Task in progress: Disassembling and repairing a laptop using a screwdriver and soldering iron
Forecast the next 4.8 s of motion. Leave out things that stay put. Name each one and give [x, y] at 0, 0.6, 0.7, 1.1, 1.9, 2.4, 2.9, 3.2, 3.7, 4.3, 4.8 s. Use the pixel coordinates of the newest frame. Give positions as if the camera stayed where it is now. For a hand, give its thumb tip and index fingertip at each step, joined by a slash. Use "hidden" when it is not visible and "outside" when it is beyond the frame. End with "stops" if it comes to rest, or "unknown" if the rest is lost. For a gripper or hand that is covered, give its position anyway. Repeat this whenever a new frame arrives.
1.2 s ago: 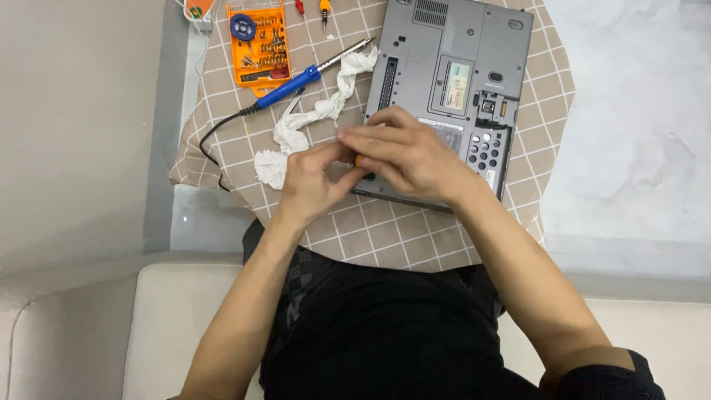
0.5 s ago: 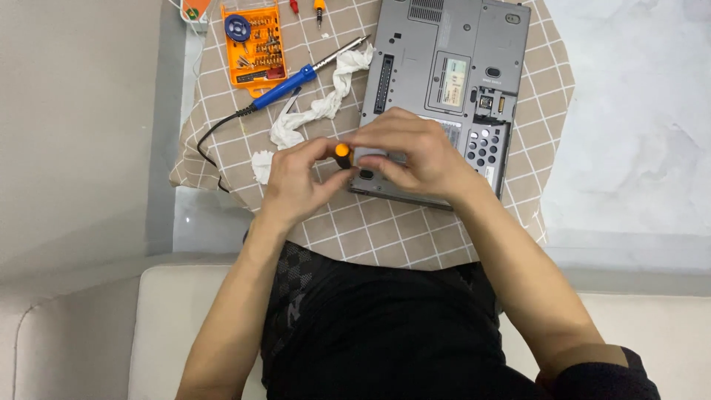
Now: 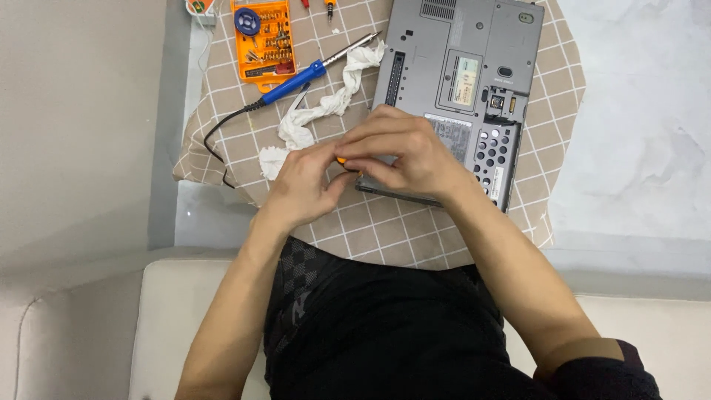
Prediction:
orange and black screwdriver: [345, 164] [352, 155] [355, 151] [293, 150] [294, 155] [302, 186] [312, 229] [308, 240] [296, 278] [290, 268] [289, 276]
small dark screw: hidden hidden hidden [331, 177] [336, 180] [374, 214] [413, 251] [421, 260] stops
left hand: [352, 181]/[354, 156] [358, 173]/[358, 153] [359, 174]/[361, 152] [295, 138]/[293, 120] [285, 145]/[292, 128] [280, 186]/[283, 153] [293, 248]/[283, 201] [299, 261]/[281, 212] [300, 295]/[274, 266] [291, 289]/[256, 255] [284, 302]/[260, 262]
right hand: [347, 160]/[340, 156] [341, 157]/[352, 156] [344, 157]/[356, 153] [364, 199]/[364, 168] [338, 195]/[344, 167] [374, 220]/[379, 212] [407, 259]/[427, 257] [415, 266]/[437, 262] [413, 272]/[434, 271] [418, 276]/[434, 260] [413, 279]/[433, 269]

